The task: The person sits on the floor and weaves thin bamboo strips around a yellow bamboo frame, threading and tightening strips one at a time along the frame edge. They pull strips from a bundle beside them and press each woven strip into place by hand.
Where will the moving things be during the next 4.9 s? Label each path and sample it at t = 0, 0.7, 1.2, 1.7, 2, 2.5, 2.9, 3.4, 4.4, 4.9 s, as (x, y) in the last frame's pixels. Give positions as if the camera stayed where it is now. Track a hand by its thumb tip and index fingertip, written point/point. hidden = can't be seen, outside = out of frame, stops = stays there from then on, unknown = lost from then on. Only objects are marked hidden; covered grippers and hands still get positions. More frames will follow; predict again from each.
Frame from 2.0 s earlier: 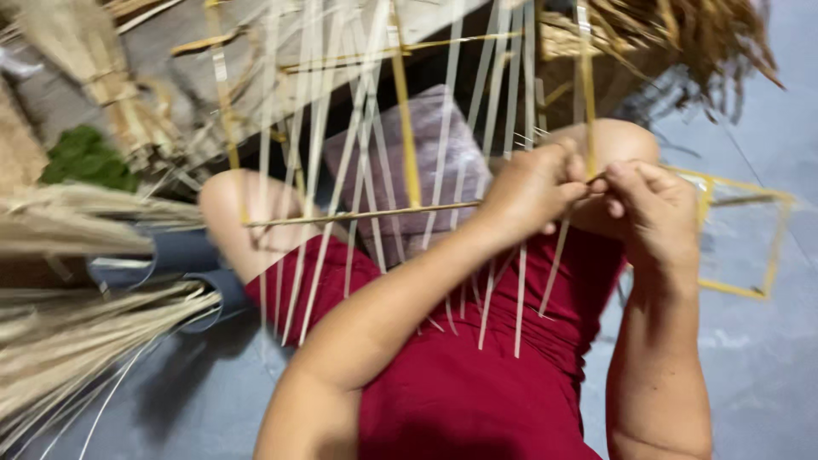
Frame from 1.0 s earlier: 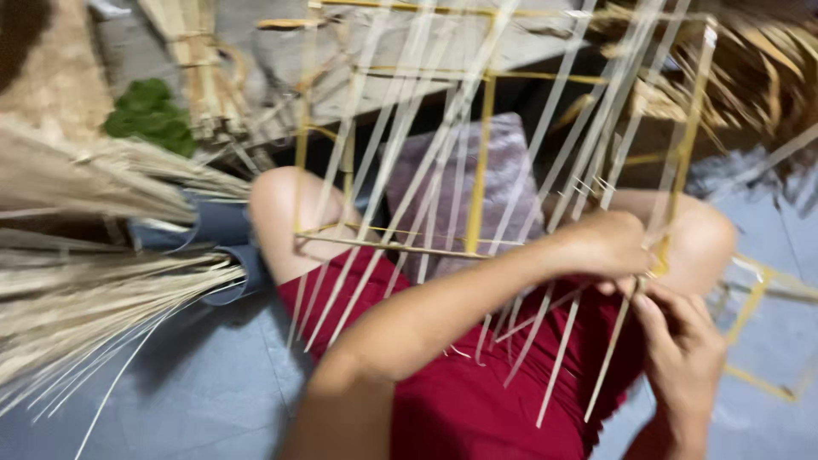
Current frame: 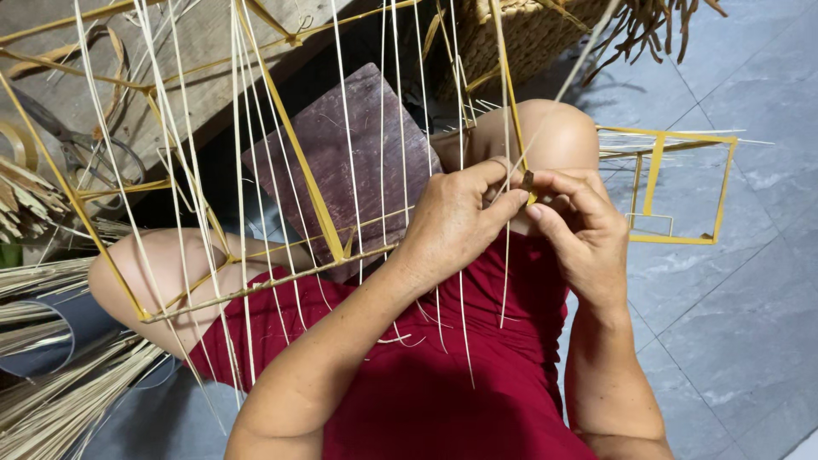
large yellow frame with thin white strips: (288, 128) (289, 134) (284, 130) (282, 127) (281, 131) (280, 131) (281, 133) (279, 133) (302, 130) (338, 105)
left hand: (521, 191)/(517, 182) (527, 221)/(513, 189) (525, 214)/(523, 187) (521, 215)/(509, 200) (518, 216)/(503, 204) (514, 202)/(506, 194) (519, 207)/(509, 195) (512, 192)/(505, 195) (527, 183)/(518, 185) (300, 163)/(309, 135)
right hand: (534, 206)/(537, 180) (535, 193)/(536, 183) (538, 204)/(535, 181) (547, 207)/(549, 190) (513, 234)/(526, 213) (540, 202)/(544, 211) (529, 181)/(537, 193) (543, 193)/(531, 175) (543, 191)/(544, 178) (564, 182)/(569, 184)

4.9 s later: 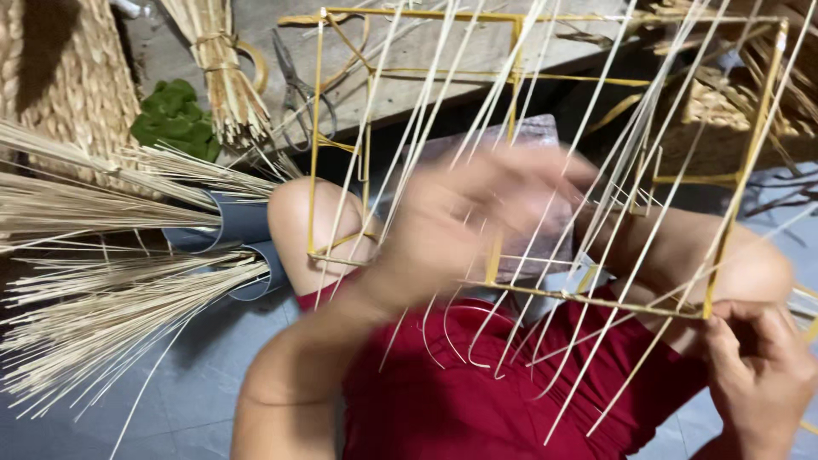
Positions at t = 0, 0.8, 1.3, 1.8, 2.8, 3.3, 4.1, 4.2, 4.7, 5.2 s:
large yellow frame with thin white strips: (509, 147) (525, 162) (481, 152) (486, 142) (505, 147) (501, 141) (491, 141) (501, 144) (527, 149) (541, 156)
flat tan dried fiber strip: (304, 19) outside (474, 118) (766, 343) (799, 411) (782, 381) (677, 304) (696, 305) outside (813, 401)
left hand: (520, 211)/(537, 190) (297, 26)/(299, 28) (239, 147)/(237, 120) (679, 408)/(731, 399) (675, 317)/(674, 296) (680, 309)/(672, 292) (675, 302)/(660, 295) (679, 303)/(658, 299) (675, 317)/(672, 311) (670, 339)/(690, 330)
right hand: (714, 318)/(717, 322) (720, 323)/(720, 321) (697, 322)/(709, 316) (675, 391)/(693, 328) (795, 407)/(784, 390) (687, 318)/(693, 301) (694, 303)/(692, 283) (727, 309)/(718, 291) (762, 342)/(765, 331) (736, 327)/(753, 312)

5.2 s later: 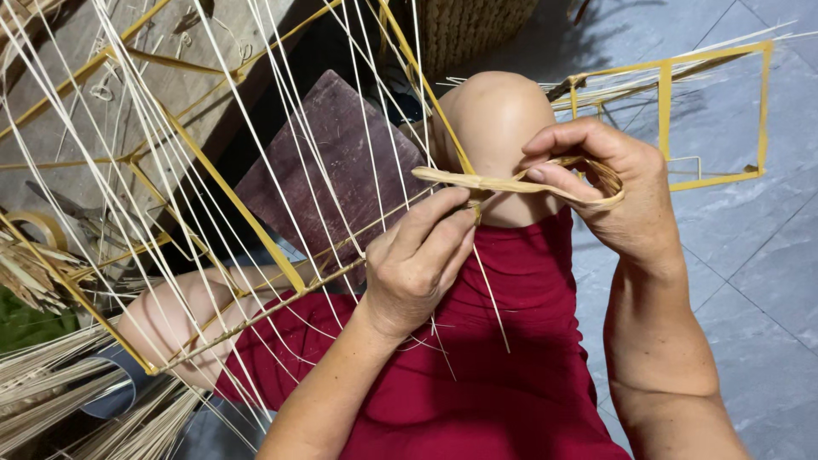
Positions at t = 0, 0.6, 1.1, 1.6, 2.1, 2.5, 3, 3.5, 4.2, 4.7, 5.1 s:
flat tan dried fiber strip: (594, 198) (649, 186) (571, 179) (368, 62) (354, 89) (345, 77) (370, 133) (390, 142) (411, 181) (424, 162) (504, 226)
left hand: (472, 223)/(469, 209) (465, 193)/(452, 185) (470, 202)/(461, 194) (471, 196)/(458, 194) (463, 194)/(444, 189) (466, 194)/(456, 180) (466, 202)/(461, 201) (472, 204)/(459, 174) (469, 212)/(464, 192) (463, 212)/(456, 185) (463, 218)/(452, 197)
right hand: (533, 166)/(536, 143) (634, 160)/(588, 188) (553, 124)/(518, 162) (489, 190)/(480, 167) (486, 191)/(495, 178) (489, 193)/(496, 182) (499, 191)/(503, 177) (481, 209)/(494, 189) (507, 209)/(509, 201) (522, 207)/(515, 203) (516, 215)/(511, 222)

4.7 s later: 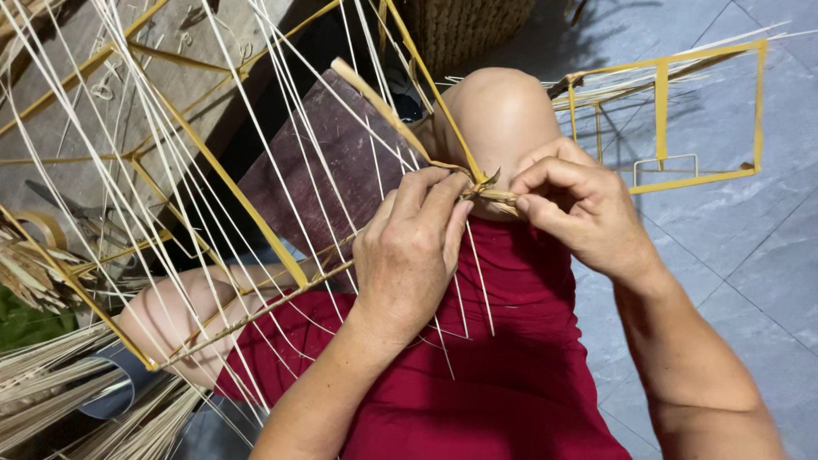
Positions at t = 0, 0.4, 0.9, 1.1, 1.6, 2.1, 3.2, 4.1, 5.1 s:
large yellow frame with thin white strips: (207, 157) (210, 160) (213, 162) (215, 161) (214, 159) (214, 162) (213, 162) (217, 160) (265, 176)
flat tan dried fiber strip: (428, 156) (507, 220) (551, 196) (583, 189) (458, 160) (444, 137) (509, 154) (631, 140) (544, 145)
left hand: (468, 205)/(461, 177) (468, 211)/(457, 189) (463, 213)/(452, 192) (461, 213)/(454, 189) (474, 210)/(459, 176) (474, 195)/(475, 176) (478, 201)/(470, 183) (431, 235)/(434, 211) (401, 358)/(387, 304)
right hand: (526, 201)/(519, 197) (520, 210)/(515, 217) (578, 192)/(567, 208) (599, 197)/(580, 199) (408, 132)/(431, 109) (515, 132)/(505, 123) (528, 198)/(542, 177) (655, 142)/(686, 146) (455, 169)/(470, 163)

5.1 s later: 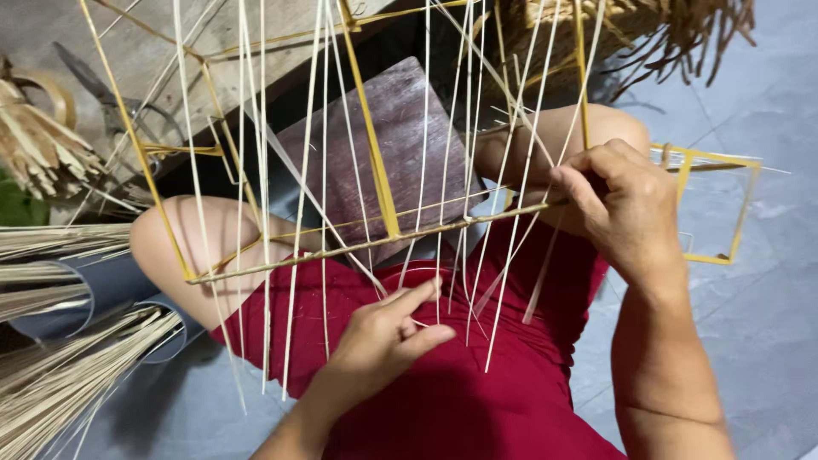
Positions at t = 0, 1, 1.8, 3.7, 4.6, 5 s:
large yellow frame with thin white strips: (368, 121) (369, 122) (353, 92) stops
tied bundle of golden dried stalks: (658, 23) (658, 23) (658, 23) outside (720, 165) (720, 165)
spare yellow box frame: (697, 204) (697, 204) (697, 204) (697, 204) (673, 210) (676, 206)
left hand: (444, 335)/(432, 282) (560, 283)/(567, 301) (489, 327)/(502, 286) (476, 306)/(484, 285) (480, 304)/(484, 288) (499, 313)/(494, 303)
right hand: (559, 172)/(573, 171) (531, 183)/(540, 158) (666, 72)/(690, 47) outside (587, 202)/(599, 175) (592, 230)/(602, 205)

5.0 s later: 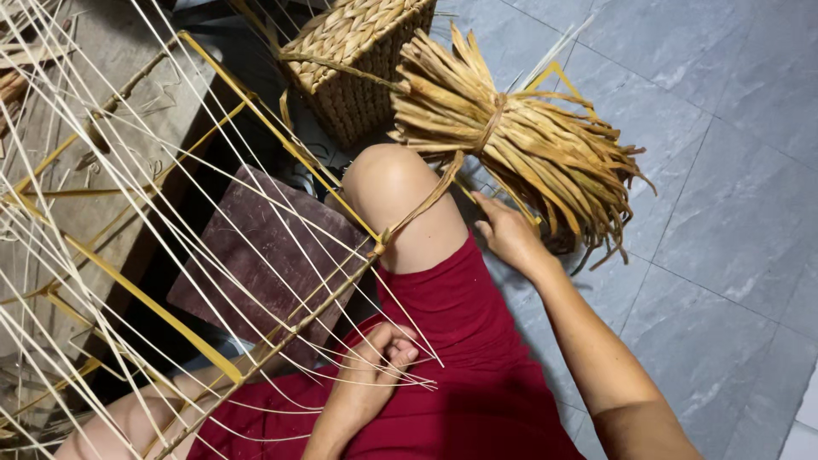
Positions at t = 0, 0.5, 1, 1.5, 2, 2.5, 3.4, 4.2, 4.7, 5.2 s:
tied bundle of golden dried stalks: (509, 134) (509, 134) (509, 134) (509, 134) (509, 131) (506, 128) (509, 125) stops
left hand: (417, 352)/(411, 343) (429, 379)/(422, 367) (413, 397)/(409, 367) outside/(403, 436) (500, 376)/(500, 345) (512, 338)/(507, 324) (492, 339)/(491, 324) stops
right hand: (479, 217)/(472, 192) (528, 150)/(541, 147) (550, 167)/(556, 168) (542, 121)/(540, 114) (511, 102)/(499, 88) (510, 104)/(487, 96) (512, 86)/(516, 79) (515, 87)/(528, 71) (526, 76)/(534, 80) (533, 68)/(516, 68)

